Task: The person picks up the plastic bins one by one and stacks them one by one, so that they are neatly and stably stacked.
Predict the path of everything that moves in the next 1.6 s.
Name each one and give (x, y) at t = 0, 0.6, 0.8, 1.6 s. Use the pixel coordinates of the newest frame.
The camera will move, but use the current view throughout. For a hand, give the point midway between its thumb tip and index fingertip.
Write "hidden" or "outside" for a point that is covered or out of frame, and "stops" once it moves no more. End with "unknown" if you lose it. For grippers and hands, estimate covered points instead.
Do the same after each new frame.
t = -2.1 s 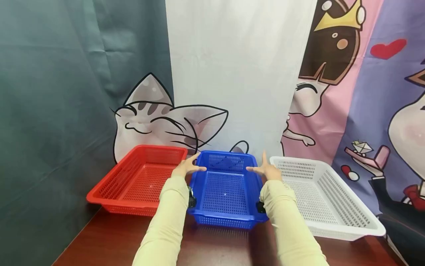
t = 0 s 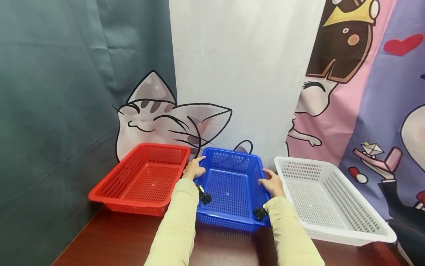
blue plastic basket: (229, 190) (227, 173) (224, 166) (208, 139)
left hand: (203, 164) (198, 149) (195, 141) (174, 115)
right hand: (262, 177) (261, 157) (258, 151) (246, 126)

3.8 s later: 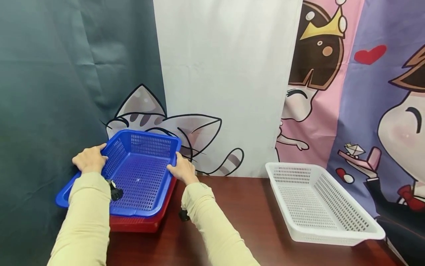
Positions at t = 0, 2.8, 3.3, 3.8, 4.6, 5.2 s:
blue plastic basket: (131, 175) (146, 188) (149, 181) (160, 183) (181, 181) (202, 179)
red plastic basket: (135, 221) (135, 221) (144, 217) (156, 218) (181, 217) (203, 217)
right hand: (172, 159) (174, 177) (180, 172) (191, 175) (210, 176) (233, 177)

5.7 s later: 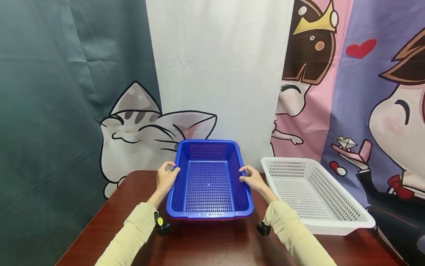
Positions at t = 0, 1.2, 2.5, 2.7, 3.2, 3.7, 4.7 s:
blue plastic basket: (209, 180) (212, 187) stops
red plastic basket: (209, 216) (212, 220) (217, 224) stops
left hand: (175, 168) (179, 177) (233, 161) (242, 160) (266, 170) (279, 187) (279, 190)
right hand: (240, 177) (242, 183) (271, 166) (282, 165) (308, 167) (331, 177) unknown

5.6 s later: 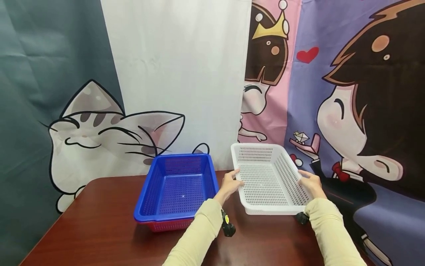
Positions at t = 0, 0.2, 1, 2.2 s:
white plastic basket: (268, 179) (267, 176) (263, 163) (235, 143)
left hand: (241, 178) (240, 177) (235, 165) (202, 147)
right hand: (301, 177) (301, 176) (295, 165) (270, 140)

